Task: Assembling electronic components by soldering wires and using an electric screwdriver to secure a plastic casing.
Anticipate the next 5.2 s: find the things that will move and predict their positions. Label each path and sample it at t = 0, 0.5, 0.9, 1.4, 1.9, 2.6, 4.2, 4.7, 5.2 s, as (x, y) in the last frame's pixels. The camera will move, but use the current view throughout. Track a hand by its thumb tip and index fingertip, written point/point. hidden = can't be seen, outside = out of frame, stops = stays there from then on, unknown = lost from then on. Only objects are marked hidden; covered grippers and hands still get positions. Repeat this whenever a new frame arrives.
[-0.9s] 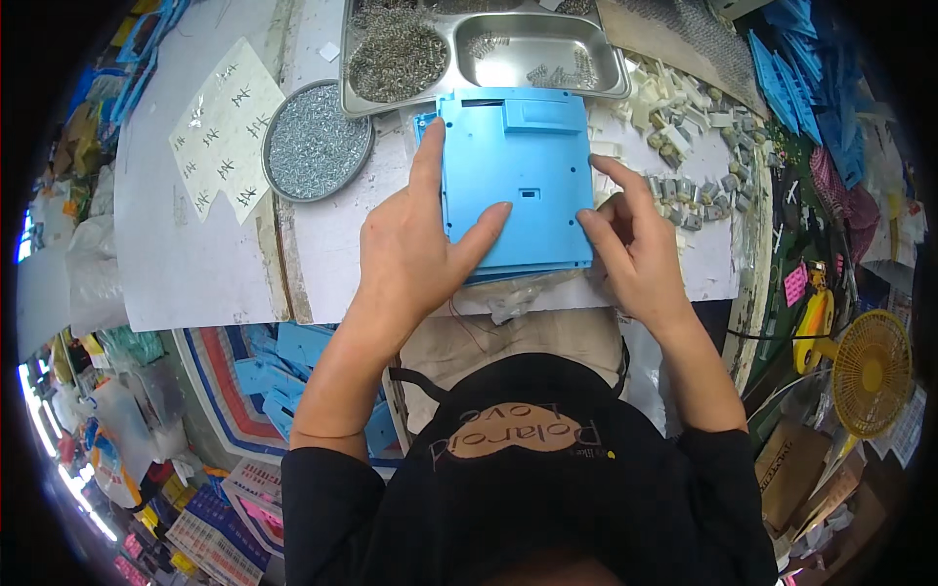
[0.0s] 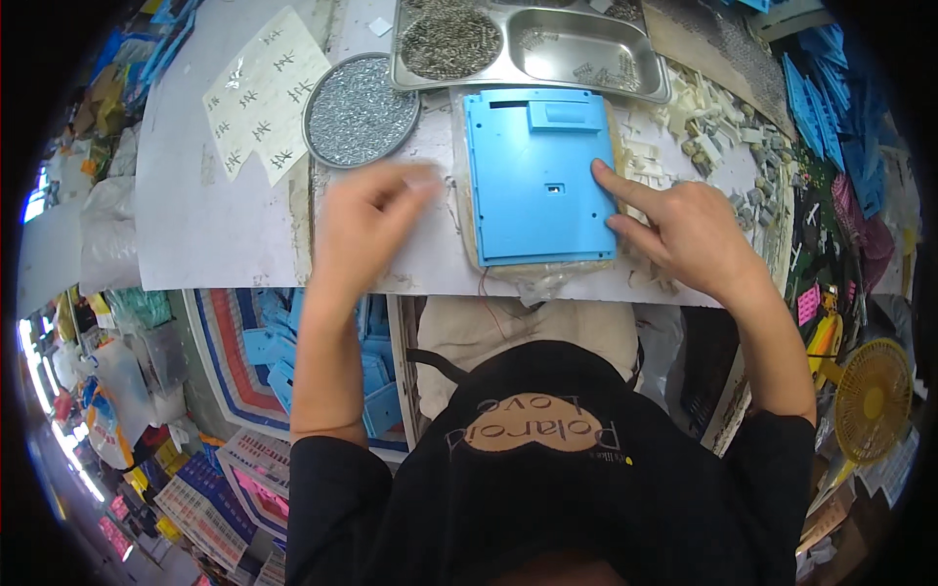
gray electric screwdriver: hidden outside outside outside outside hidden outside (758, 161) (793, 178)
left hand: (432, 198)/(425, 165) (370, 129)/(358, 129) (344, 119)/(337, 122) (444, 140)/(443, 135) (438, 136)/(437, 128) (450, 144)/(465, 125) (338, 130)/(326, 126) (548, 237)/(551, 202) (373, 116)/(364, 107)
right hand: (618, 224)/(598, 168) (399, 104)/(395, 98) (380, 102)/(382, 98) (592, 86)/(595, 74) (597, 91)/(598, 85) (620, 168)/(614, 149) unknown

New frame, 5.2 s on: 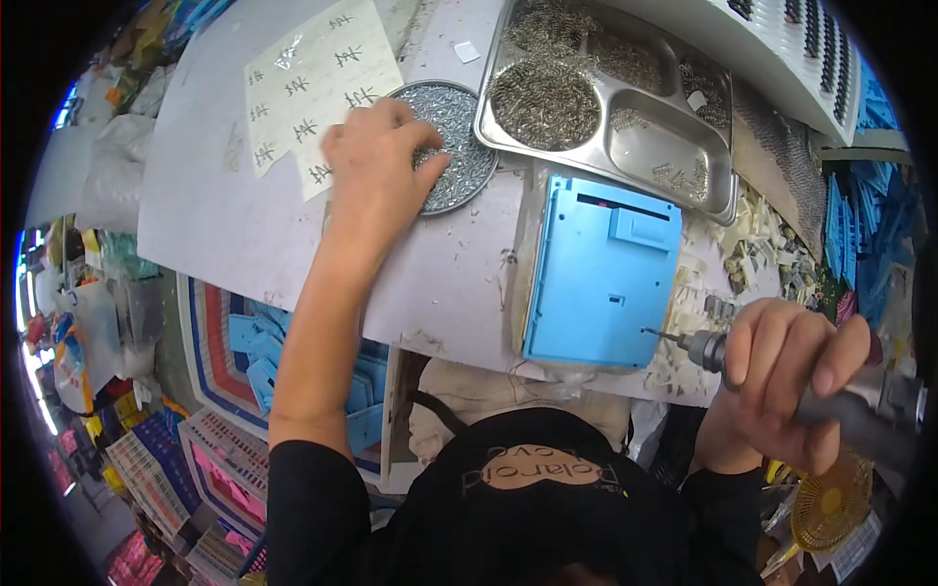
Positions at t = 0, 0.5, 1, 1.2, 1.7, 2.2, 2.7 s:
gray electric screwdriver: (828, 393) (784, 442) (757, 482) (783, 435) (809, 383) (820, 234) (839, 362)
left hand: (449, 155)/(442, 142) (432, 139)/(424, 135) (588, 329)/(584, 321) (588, 328)/(585, 320) (589, 330)/(585, 322) (585, 335)/(597, 318) (588, 318)/(601, 308)
right hand: (810, 468)/(824, 386) (759, 476)/(763, 412) (680, 458)/(706, 442) (695, 427)/(716, 410) (714, 347)/(733, 330) (757, 205)/(756, 209) (837, 422)/(822, 347)

